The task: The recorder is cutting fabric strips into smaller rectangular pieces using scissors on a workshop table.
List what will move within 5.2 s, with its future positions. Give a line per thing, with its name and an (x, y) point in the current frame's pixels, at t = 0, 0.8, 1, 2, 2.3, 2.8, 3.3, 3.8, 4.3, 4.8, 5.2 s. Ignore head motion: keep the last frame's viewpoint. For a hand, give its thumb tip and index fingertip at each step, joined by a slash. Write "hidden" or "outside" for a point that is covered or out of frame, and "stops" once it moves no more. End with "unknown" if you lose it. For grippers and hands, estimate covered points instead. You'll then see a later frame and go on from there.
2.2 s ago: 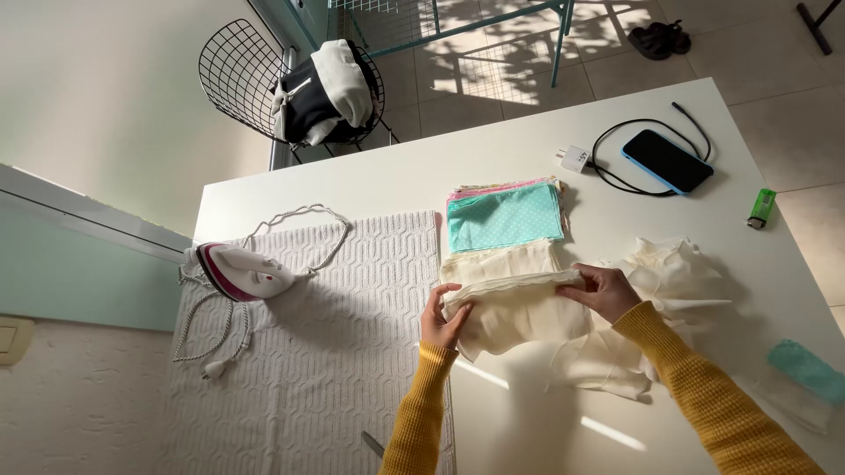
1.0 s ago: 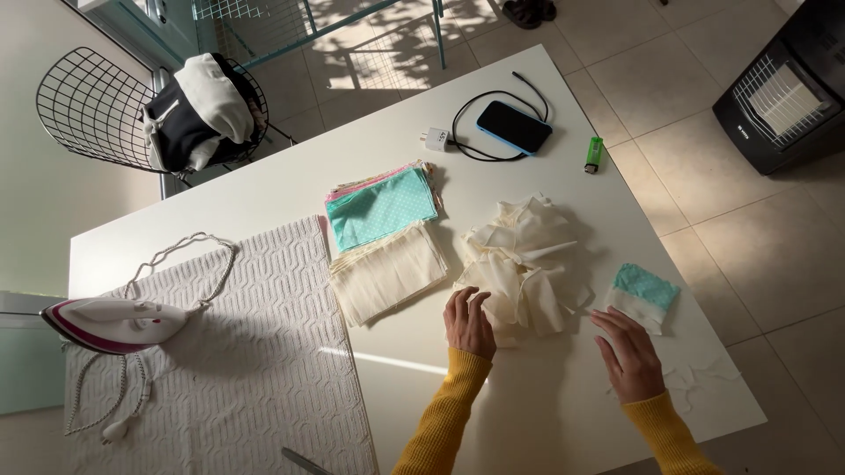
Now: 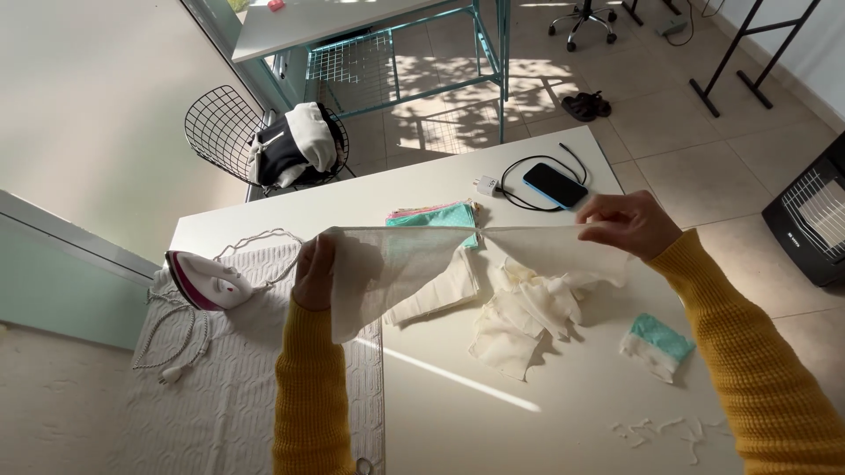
metal scissors: (363, 467) (363, 467) (363, 467) (331, 467) (372, 446) (356, 409) (352, 402) (348, 392) (449, 401) (451, 372) (461, 346)
long cream fabric strip: (508, 270) (472, 343) (439, 339) (454, 330) (454, 324) (443, 321) (440, 318) (440, 313) (503, 282) stops
cream fabric rectangle: hidden hidden hidden hidden hidden hidden hidden hidden (374, 366) (389, 368) (384, 352)
left hand: (366, 261)/(382, 277) (228, 443)/(243, 444) (243, 415)/(246, 419) (319, 367)/(317, 367) (320, 367)/(320, 366) (313, 365)/(313, 369) (306, 359)/(306, 363) (300, 357)/(302, 357) (347, 350)/(336, 334) (355, 354)/(348, 347) (364, 360)/(359, 359)
right hand: (582, 226)/(585, 218) (522, 289)/(536, 290) (450, 295)/(450, 288) outside/(326, 453) (332, 462)/(349, 472) (324, 407)/(328, 430) (319, 405)/(327, 426) (315, 398)/(323, 412) (417, 400)/(421, 422) (420, 375)/(435, 393) (422, 362)/(435, 363)

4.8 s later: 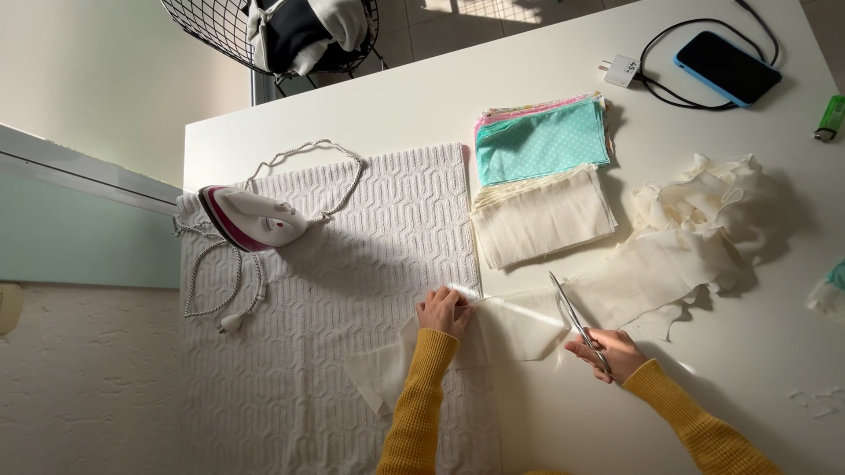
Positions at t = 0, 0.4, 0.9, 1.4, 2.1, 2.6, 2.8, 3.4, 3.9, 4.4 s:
metal scissors: (581, 327) (602, 303) (586, 263) (607, 142) (416, 319) (565, 242) (617, 192) (591, 153) (576, 188) (604, 177)
cream fabric rectangle: (378, 373) (378, 373) (378, 373) (378, 373) (392, 376) (486, 294) (531, 240) (554, 222) hidden hidden
cream fabric rectangle: (515, 327) (531, 319) (545, 302) (545, 220) hidden hidden hidden hidden hidden hidden
left hand: (471, 312)/(462, 304) (505, 329)/(499, 327) (508, 289)/(507, 286) (476, 219)/(467, 206) (388, 352)/(381, 344) (428, 284)/(428, 280) (470, 233)/(470, 225) (484, 230)/(481, 213) (481, 242)/(468, 249) (494, 223)/(481, 214)
right hand: (570, 342)/(584, 359) (582, 332)/(595, 331) (589, 289)/(591, 273) (592, 176)/(620, 168) (411, 344)/(413, 328) (529, 275)/(546, 270) (584, 228)/(600, 219) (597, 179)/(613, 164) (566, 211)/(573, 206) (585, 193)/(592, 196)

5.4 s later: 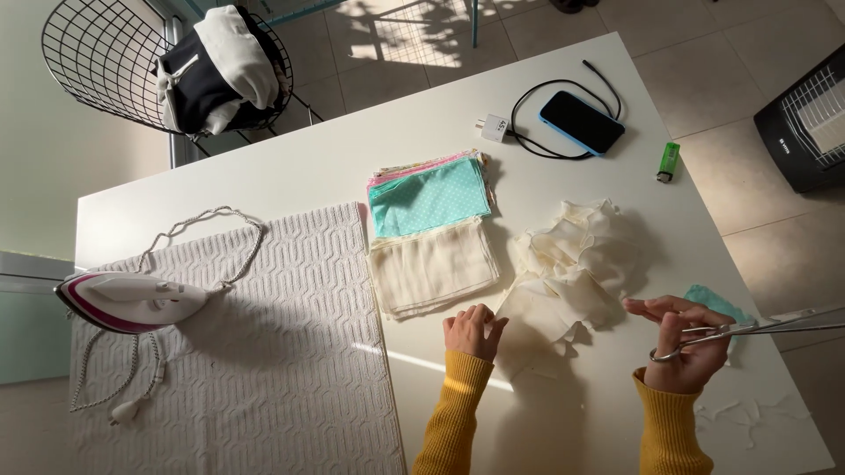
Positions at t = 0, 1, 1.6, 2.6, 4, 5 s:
metal scissors: (733, 331) (507, 461) (453, 424) outside (411, 392) (453, 315)
cream fabric rectangle: hidden hidden hidden outside (372, 469) (395, 373)
cream fabric rectangle: hidden hidden hidden (377, 460) hidden (398, 379)
left hand: (505, 321)/(489, 323) (322, 439)/(315, 426) outside/(407, 434) (306, 469)/(306, 464) (322, 463)/(322, 458) (351, 387)/(337, 374)
right hand: (674, 311)/(686, 316) outside/(500, 472) (444, 454)/(458, 456) outside (404, 422)/(416, 413) (443, 354)/(449, 337)

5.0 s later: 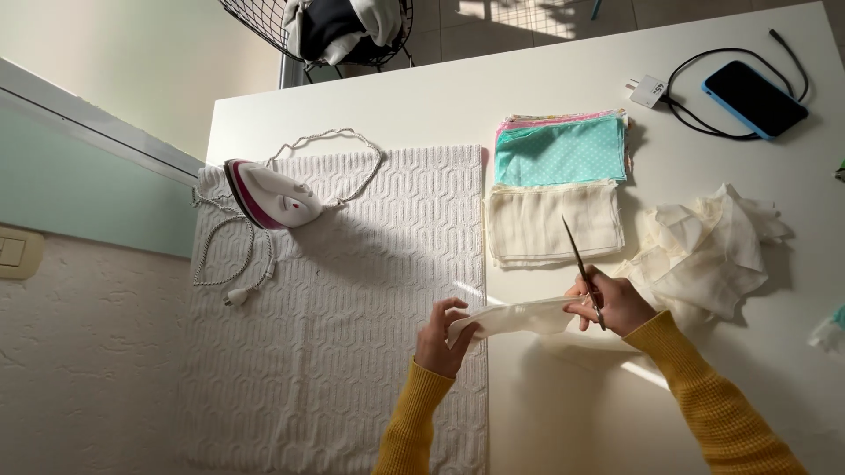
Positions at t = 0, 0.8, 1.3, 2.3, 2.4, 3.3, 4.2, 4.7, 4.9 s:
metal scissors: (585, 274) (757, 244) outside (564, 379) (559, 370) (442, 393) (427, 366) (515, 367) (534, 327)
long cream fabric strip: (700, 257) (664, 277) (684, 306) (656, 281) stops
cream fabric rectangle: hidden hidden hidden hidden hidden (359, 374) (379, 385) (437, 413) (466, 388)
left hand: (475, 322)/(462, 307) (599, 326)/(578, 304) (620, 430)/(617, 410) (515, 332)/(509, 313) (514, 341)/(508, 320) (411, 345)/(404, 336) (392, 356)/(392, 353) (381, 409)/(382, 404) (418, 375)/(418, 371)
right hand: (567, 310)/(576, 296) (720, 258)/(744, 260) (809, 334)/(836, 341) (556, 399)/(563, 410) (549, 388)/(559, 399) (437, 415)/(452, 430) (407, 394)/(424, 387) (487, 403)/(505, 395) (513, 359)/(532, 356)

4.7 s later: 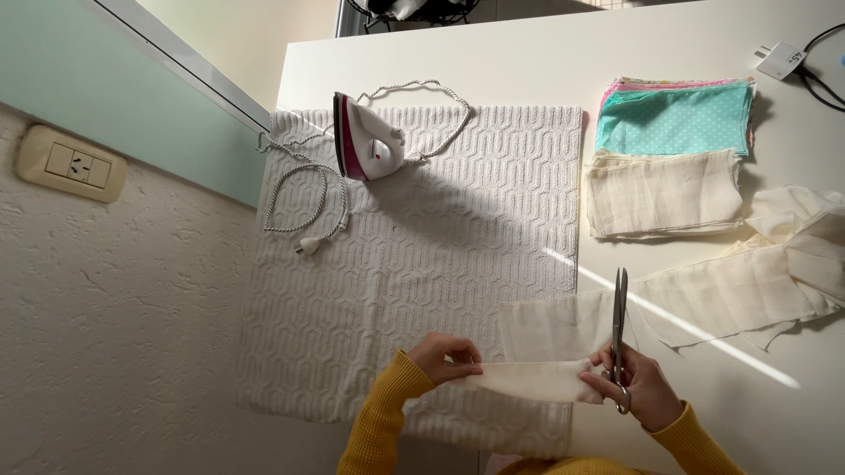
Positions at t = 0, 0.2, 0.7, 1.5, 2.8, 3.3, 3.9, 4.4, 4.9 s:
metal scissors: (619, 343) (648, 303) (631, 275) (613, 277) outside (808, 395) (635, 382) (617, 354) (623, 353)
long cream fabric strip: (759, 270) (759, 270) (759, 270) (759, 270) (799, 286) (722, 326) (747, 274) stops
cream fabric rectangle: (533, 380) (565, 358) (568, 332) (573, 324) hidden hidden hidden hidden hidden
cream fabric rectangle: (557, 327) (557, 327) (570, 326) (591, 325) hidden hidden hidden hidden hidden
left hand: (478, 368)/(475, 363) (515, 338)/(513, 335) (512, 311)/(510, 310) (551, 320)/(537, 314) (746, 355)/(729, 347) (387, 347)/(385, 340) (601, 395)/(595, 341) (598, 395)/(591, 342) (563, 344)/(557, 309)
right hand: (584, 375)/(604, 371) (619, 334)/(641, 334) (614, 306)/(632, 302) (616, 300)/(620, 293) outside (774, 420)/(776, 404) (627, 405)/(629, 413) (599, 371)/(606, 382) (605, 374)/(617, 384)

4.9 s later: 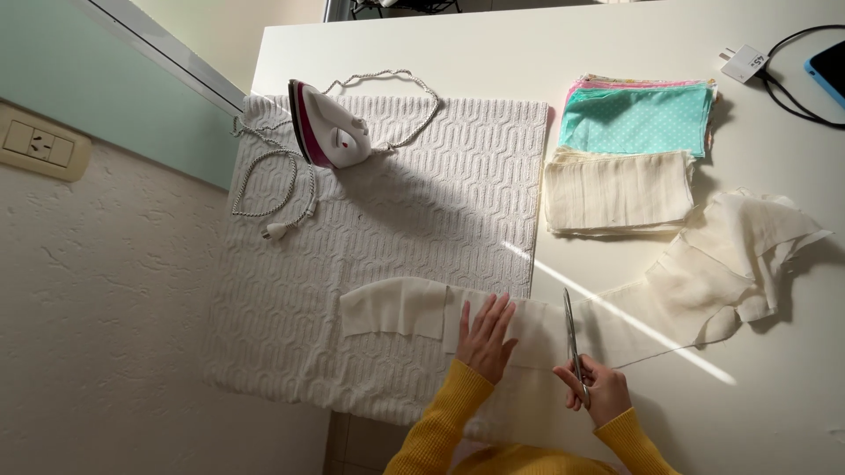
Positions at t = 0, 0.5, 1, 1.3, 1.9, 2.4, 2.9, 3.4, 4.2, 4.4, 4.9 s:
metal scissors: (574, 350) (462, 341) (447, 326) (445, 317) (500, 331) (582, 299) (578, 283) (592, 272) (780, 185) outside (801, 335)
long cream fabric strip: (713, 277) (713, 277) (713, 277) (713, 277) (713, 277) (713, 277) (713, 277) (713, 277) (713, 277) (704, 268) (729, 290)
cream fabric rectangle: hidden hidden (360, 300) (360, 298) (429, 334) (497, 327) (497, 322) (523, 295) hidden hidden hidden
cream fabric rectangle: hidden (504, 322) (504, 322) (504, 322) (504, 322) (510, 316) (516, 309) (523, 302) hidden hidden hidden
left hand: (516, 340)/(510, 305) (441, 287)/(430, 271) (435, 289)/(429, 276) (435, 290)/(430, 274) (413, 337)/(421, 313) (463, 303)/(457, 294) (461, 298)/(452, 280) (487, 275)/(484, 257) (613, 274)/(595, 251) (617, 327)/(605, 308) (475, 340)/(474, 319)
right hand: (556, 369)/(567, 380) (454, 359)/(458, 374) (432, 341)/(437, 352) (429, 334)/(435, 343) (456, 346)/(475, 343) (554, 315)/(572, 318) (545, 298)/(564, 300) (567, 298)/(581, 288) (740, 206)/(763, 207) (799, 266)/(817, 266) (756, 353)/(767, 347)

